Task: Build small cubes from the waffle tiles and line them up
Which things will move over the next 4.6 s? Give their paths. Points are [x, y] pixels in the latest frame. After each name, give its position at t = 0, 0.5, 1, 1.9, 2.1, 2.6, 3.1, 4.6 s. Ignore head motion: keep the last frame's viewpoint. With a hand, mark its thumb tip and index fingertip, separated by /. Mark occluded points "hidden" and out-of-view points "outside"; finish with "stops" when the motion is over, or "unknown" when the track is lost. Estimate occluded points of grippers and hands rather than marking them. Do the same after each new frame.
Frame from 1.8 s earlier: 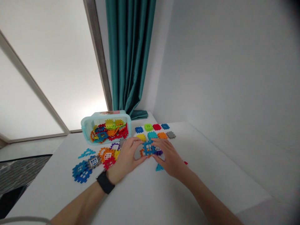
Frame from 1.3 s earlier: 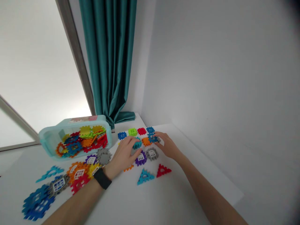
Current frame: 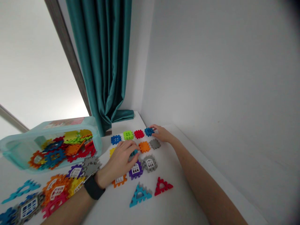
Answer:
gray waffle tile with white window: [29, 207] [29, 207] [29, 207] [29, 207] [29, 207] hidden hidden [43, 207]
left hand: [138, 153]/[141, 152] [137, 154]/[140, 153] [137, 154]/[140, 153] [136, 154]/[139, 152] [132, 153]/[135, 149] [97, 161]/[102, 156] [33, 193]/[44, 180] outside/[40, 198]
right hand: [153, 135]/[149, 129] [153, 135]/[149, 129] [153, 135]/[149, 130] [151, 135]/[146, 131] [147, 139]/[142, 133] [120, 155]/[113, 148] [76, 181]/[72, 170] [65, 212]/[50, 199]

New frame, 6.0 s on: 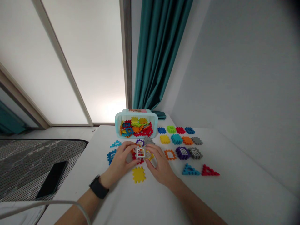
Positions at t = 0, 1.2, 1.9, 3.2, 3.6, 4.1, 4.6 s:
gray waffle tile with white window: [141, 153] [142, 156] [144, 154] [142, 157] [152, 155] [187, 154] [196, 151]
left hand: [139, 159]/[138, 148] [140, 159]/[139, 158] [139, 156]/[140, 154] [142, 166]/[140, 154] [147, 163]/[147, 151] [184, 162]/[184, 150] [188, 158]/[191, 154]
right hand: [147, 160]/[145, 149] [149, 158]/[145, 157] [148, 153]/[148, 160] [147, 163]/[143, 152] [158, 162]/[155, 152] [194, 163]/[190, 155] [204, 157]/[198, 150]

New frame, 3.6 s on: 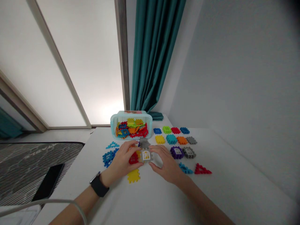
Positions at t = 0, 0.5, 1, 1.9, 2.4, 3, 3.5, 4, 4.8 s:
gray waffle tile with white window: [146, 155] [181, 153] [191, 150] stops
left hand: [141, 162]/[141, 151] [177, 161]/[177, 149] [182, 157]/[184, 153] [181, 159]/[184, 156] [181, 159]/[184, 156] [181, 159]/[184, 156] [177, 158]/[183, 153] [139, 157]/[142, 152] [122, 155]/[125, 150]
right hand: [152, 162]/[149, 152] [187, 162]/[183, 154] [197, 156]/[192, 149] [196, 157]/[190, 151] [196, 157]/[191, 152] [197, 157]/[192, 151] [196, 159]/[188, 152] [164, 158]/[157, 155] [140, 170]/[134, 160]

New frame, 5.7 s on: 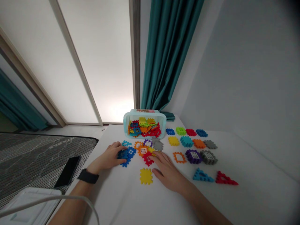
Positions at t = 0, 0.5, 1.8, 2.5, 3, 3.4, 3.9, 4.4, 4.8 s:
teal-blue four-hole waffle tile: [123, 154] [135, 154] [148, 156] [150, 154] [153, 159] [150, 159] [149, 156] stops
left hand: [125, 161]/[128, 151] [140, 159]/[140, 146] [144, 162]/[145, 150] [148, 162]/[146, 152] [148, 167]/[149, 151] [148, 166]/[147, 153] [147, 164]/[146, 150] [144, 161]/[146, 150] [145, 161]/[146, 150]
right hand: [155, 170]/[148, 158] [155, 169]/[148, 159] [157, 163]/[152, 159] [155, 159]/[155, 152] [158, 158]/[153, 153] [158, 161]/[153, 153] [157, 164]/[152, 159] stops

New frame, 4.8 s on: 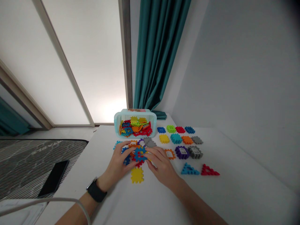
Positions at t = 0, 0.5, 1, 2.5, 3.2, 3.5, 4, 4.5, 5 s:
teal-blue four-hole waffle tile: [140, 154] [141, 154] [141, 155] [188, 139] [192, 129] stops
left hand: [136, 160]/[136, 149] [137, 162]/[137, 149] [138, 163]/[137, 151] [188, 146]/[187, 135] [188, 135]/[187, 132] [189, 135]/[188, 133] stops
right hand: [149, 160]/[142, 157] [149, 161]/[143, 156] [147, 163]/[142, 156] [196, 146]/[192, 140] [198, 132]/[194, 128] [196, 132]/[193, 129] stops

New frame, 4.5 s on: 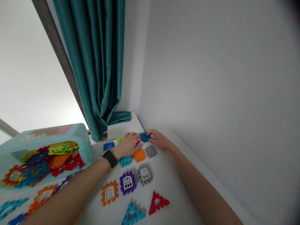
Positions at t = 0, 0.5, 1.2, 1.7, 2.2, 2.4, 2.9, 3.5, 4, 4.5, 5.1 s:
orange waffle tile with white window: [39, 214] [39, 214] [39, 214] [39, 214] [39, 214] [39, 214] [39, 214] [39, 214] [37, 215] [34, 218] outside
left hand: [142, 146]/[143, 143] [142, 145]/[143, 143] [137, 148]/[138, 140] [125, 161]/[129, 150] [87, 182]/[94, 171] [61, 192]/[71, 181] [16, 218]/[30, 205] outside/[14, 218] outside/[29, 220] outside outside
right hand: [149, 140]/[146, 136] [149, 140]/[147, 135] [148, 140]/[144, 136] [140, 147]/[134, 143] [113, 160]/[104, 158] [98, 166]/[89, 165] [74, 192]/[62, 194] [62, 212]/[51, 202] [56, 220]/[45, 211] outside outside

